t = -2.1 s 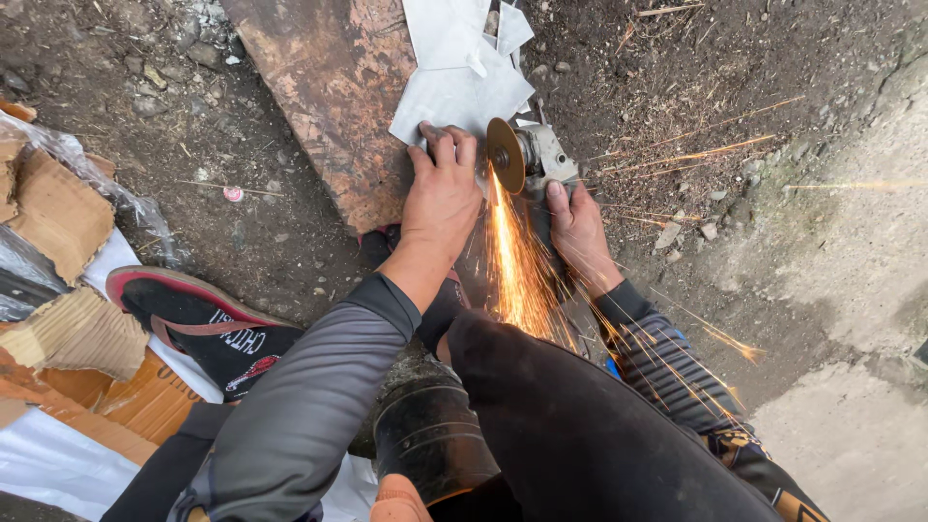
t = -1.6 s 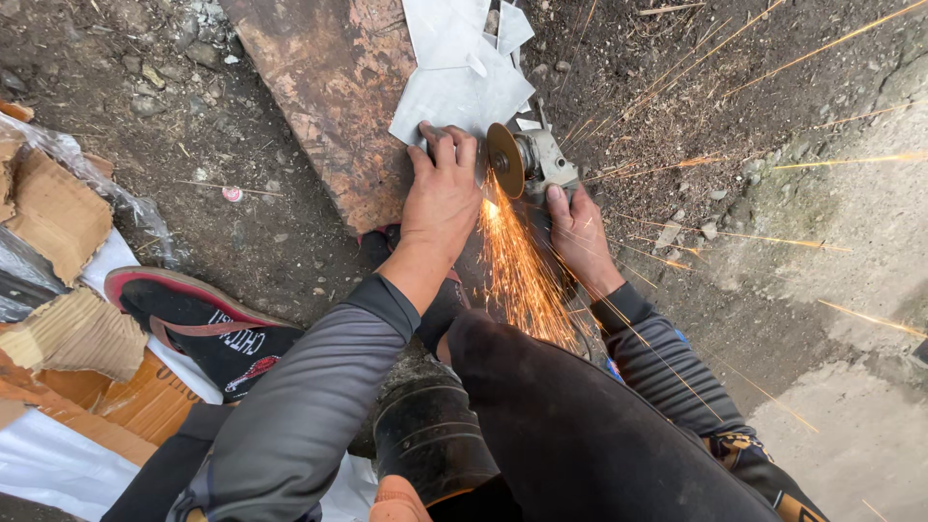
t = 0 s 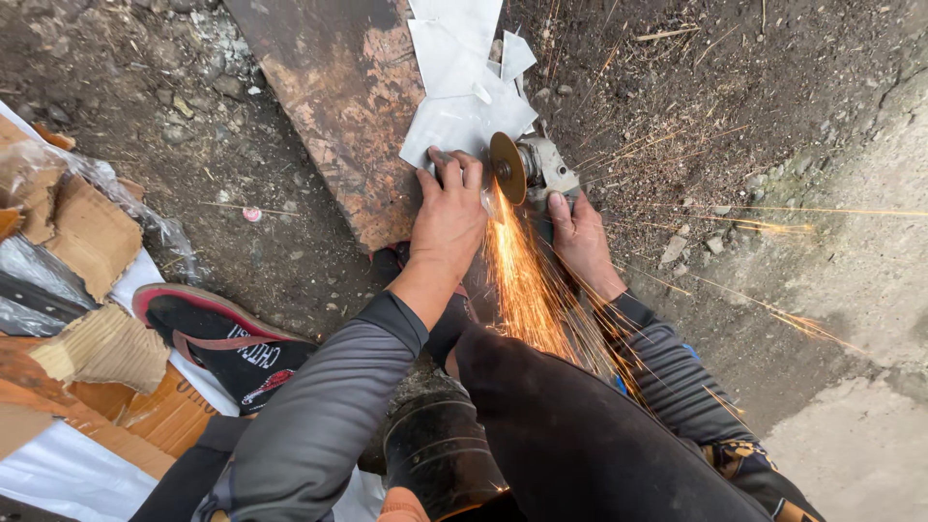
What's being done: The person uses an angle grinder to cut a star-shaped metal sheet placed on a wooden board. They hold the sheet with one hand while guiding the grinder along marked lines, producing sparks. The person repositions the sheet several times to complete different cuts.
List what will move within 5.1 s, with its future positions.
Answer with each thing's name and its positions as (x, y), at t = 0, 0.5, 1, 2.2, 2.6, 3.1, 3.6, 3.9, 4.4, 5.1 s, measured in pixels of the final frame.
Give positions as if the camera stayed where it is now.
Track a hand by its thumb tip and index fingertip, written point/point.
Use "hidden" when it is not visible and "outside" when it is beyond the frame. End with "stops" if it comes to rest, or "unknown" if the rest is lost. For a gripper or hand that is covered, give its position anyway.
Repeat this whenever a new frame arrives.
angle grinder: (545, 188) (539, 180) (541, 185) (541, 172) (540, 164) (540, 164) (540, 160) (540, 159) (539, 153) (538, 145)
right hand: (554, 196)/(557, 187) (552, 187)/(552, 184) (552, 192)/(558, 179) (549, 179)/(554, 178) (551, 171)/(554, 172) (549, 172)/(550, 169) (548, 169)/(553, 163) (550, 165)/(553, 160) (549, 159)/(552, 155) (550, 153)/(555, 149)

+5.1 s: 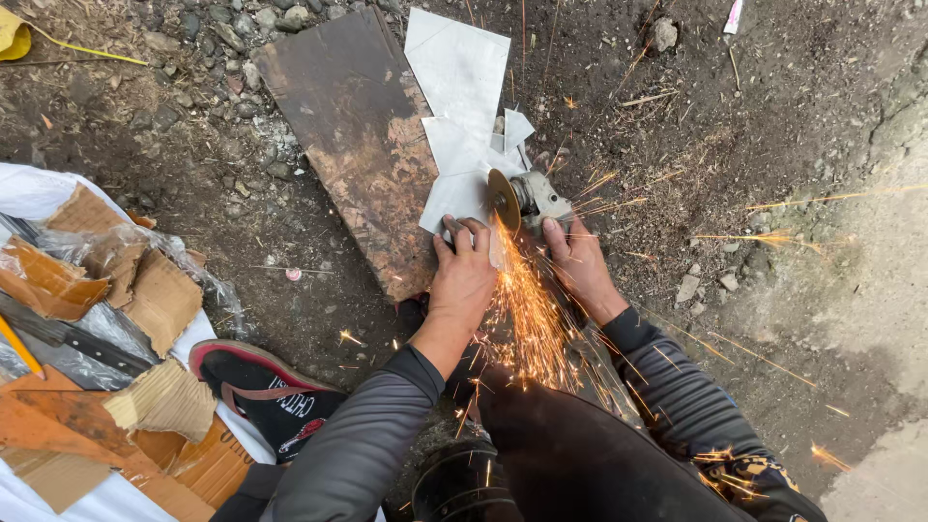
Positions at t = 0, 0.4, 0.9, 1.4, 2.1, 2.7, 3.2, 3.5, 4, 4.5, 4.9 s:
angle grinder: (539, 216) (539, 217) (539, 216) (538, 212) (535, 205) (533, 205) (534, 206) (534, 207) (533, 206) (563, 224) (587, 248)
left hand: (481, 264)/(467, 234) (479, 264)/(467, 237) (477, 264)/(464, 242) (478, 264)/(465, 243) (480, 269)/(468, 251) (478, 269)/(464, 244) (479, 270)/(467, 246) (479, 272)/(466, 246) (479, 273)/(468, 252) (483, 256)/(460, 245) (462, 149)/(460, 152)
right hand: (549, 221)/(556, 218) (548, 222)/(552, 219) (546, 220)/(554, 222) (544, 215)/(555, 216) (542, 207)/(548, 204) (542, 209)/(550, 208) (540, 208)/(549, 211) (539, 209)/(549, 208) (537, 207)/(545, 206) (584, 215)/(576, 220) (611, 235)/(590, 251)

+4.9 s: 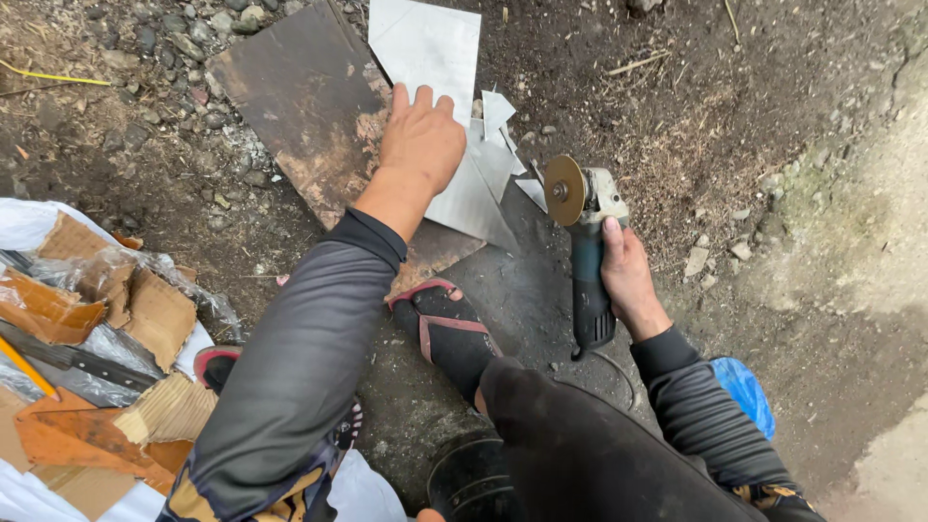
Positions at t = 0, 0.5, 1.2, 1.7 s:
angle grinder: (586, 235) (591, 239) (600, 231) (570, 250)
star-shaped metal sheet: (464, 191) (476, 196) (438, 197) (452, 168)
left hand: (444, 142)/(443, 145) (453, 129)/(452, 128) (394, 221)/(387, 226) (416, 208)/(394, 205)
right hand: (610, 221)/(589, 237) (619, 221)/(592, 235) (632, 220)/(595, 232) (594, 239)/(575, 242)

